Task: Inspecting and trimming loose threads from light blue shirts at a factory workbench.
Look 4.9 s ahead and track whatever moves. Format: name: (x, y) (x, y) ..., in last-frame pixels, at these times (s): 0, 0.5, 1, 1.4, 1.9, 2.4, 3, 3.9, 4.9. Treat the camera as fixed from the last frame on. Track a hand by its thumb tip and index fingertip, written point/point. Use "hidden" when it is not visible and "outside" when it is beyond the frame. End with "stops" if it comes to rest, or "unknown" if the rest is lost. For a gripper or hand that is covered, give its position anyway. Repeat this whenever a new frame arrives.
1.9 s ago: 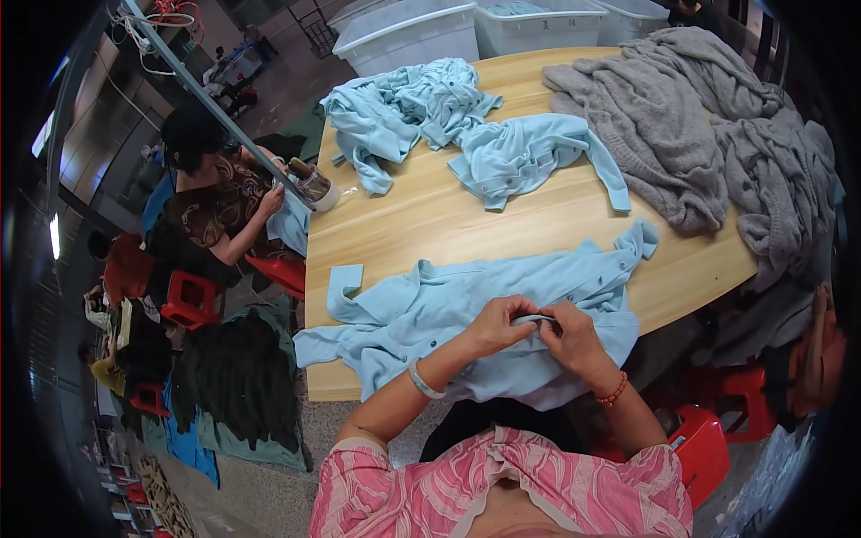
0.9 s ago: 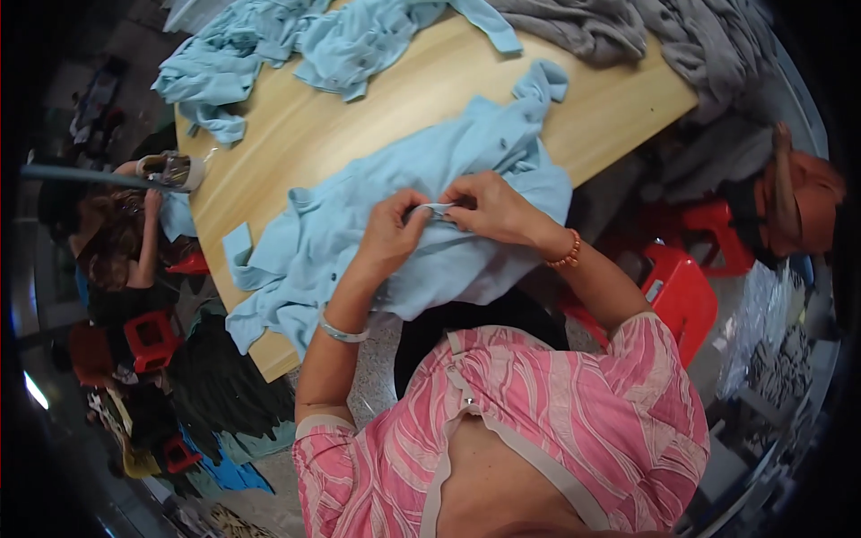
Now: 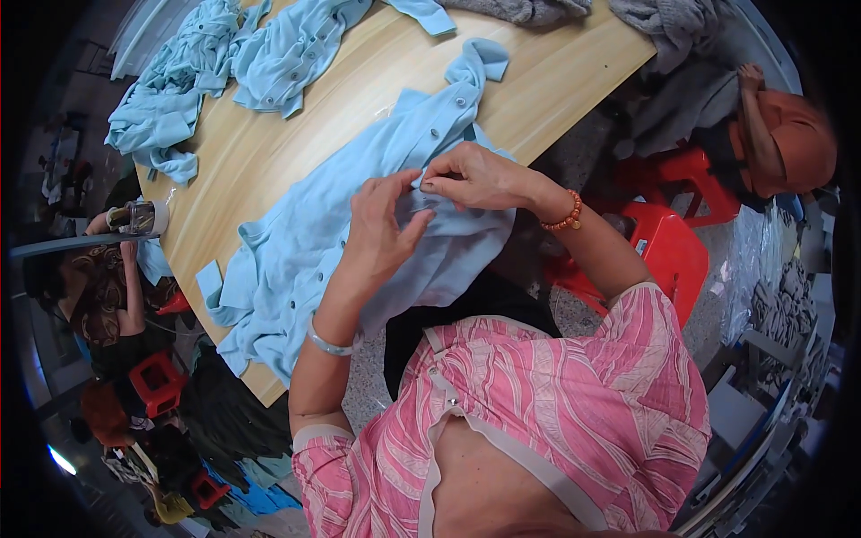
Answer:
light blue button-up shirt: (370, 229) (372, 223) (375, 221) (358, 211) (355, 214) (353, 212) (339, 253) (345, 250) (337, 251)
left hand: (421, 212)/(413, 183) (411, 210)/(404, 202) (400, 200)/(400, 190) (401, 177)/(396, 179) (400, 182)/(400, 185) (396, 192)/(398, 190) (358, 245)/(358, 238) (413, 239)/(404, 228) (408, 202)/(406, 200)
right hand: (430, 190)/(434, 192) (428, 205)/(429, 192) (429, 198)/(423, 190) (424, 203)/(422, 194) (418, 195)/(411, 178) (421, 201)/(414, 189) (414, 235)/(411, 223) (432, 229)/(432, 221) (429, 224)/(426, 216)

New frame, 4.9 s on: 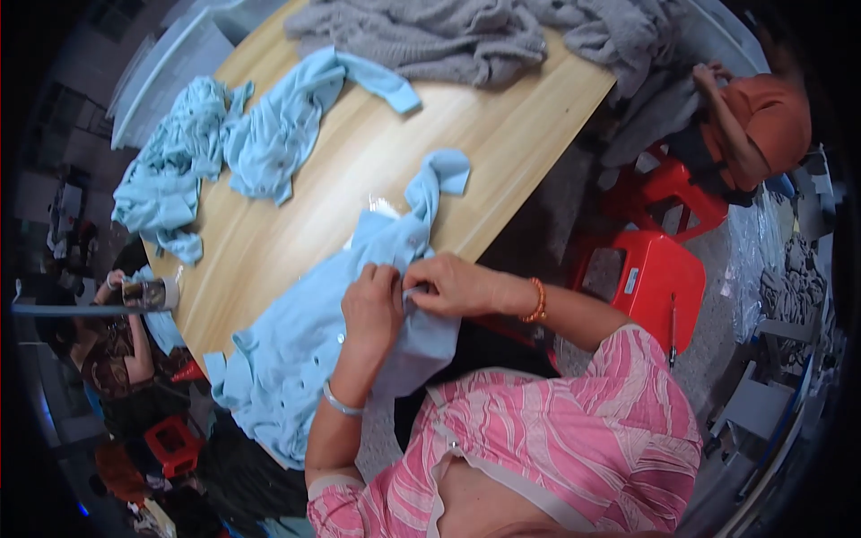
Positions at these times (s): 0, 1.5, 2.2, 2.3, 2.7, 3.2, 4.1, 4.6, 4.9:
left hand: (397, 279)/(394, 277) (387, 282)/(388, 284) (381, 283)/(369, 278) (390, 281)/(377, 268) (423, 283)/(414, 276) (424, 286)/(416, 279) (425, 288)/(412, 281) (414, 271)/(412, 261) (414, 248)/(411, 244)
right hand: (417, 298)/(414, 290) (408, 294)/(406, 284) (438, 284)/(442, 274) (443, 282)/(447, 273) (432, 266)/(433, 275) (429, 282)/(434, 275) (434, 285)/(433, 277) (437, 273)/(438, 266) (436, 276)/(434, 266)

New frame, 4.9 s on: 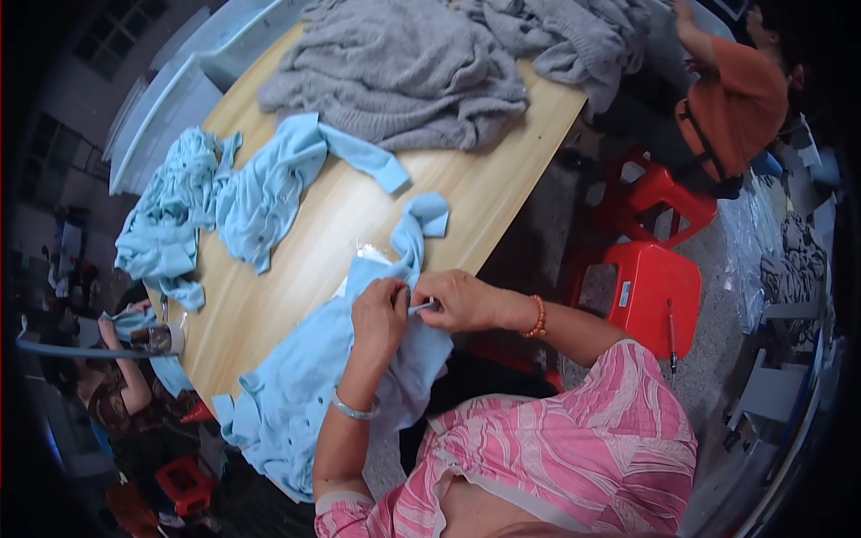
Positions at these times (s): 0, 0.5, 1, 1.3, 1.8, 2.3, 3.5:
light blue button-up shirt: (343, 366) (352, 362) (362, 351) (369, 352) (363, 355) (367, 354) (348, 374)
left hand: (402, 289)/(399, 285) (403, 288)/(401, 285) (400, 289)/(389, 293) (392, 285)/(390, 289) (382, 290)/(388, 287) (394, 303)/(393, 293) (402, 308)/(396, 302)
right hand: (424, 314)/(423, 304) (418, 309)/(413, 298) (410, 309)/(404, 297) (402, 304)/(405, 291) (397, 308)/(403, 296) (403, 306)/(408, 295) (424, 303)/(418, 300)

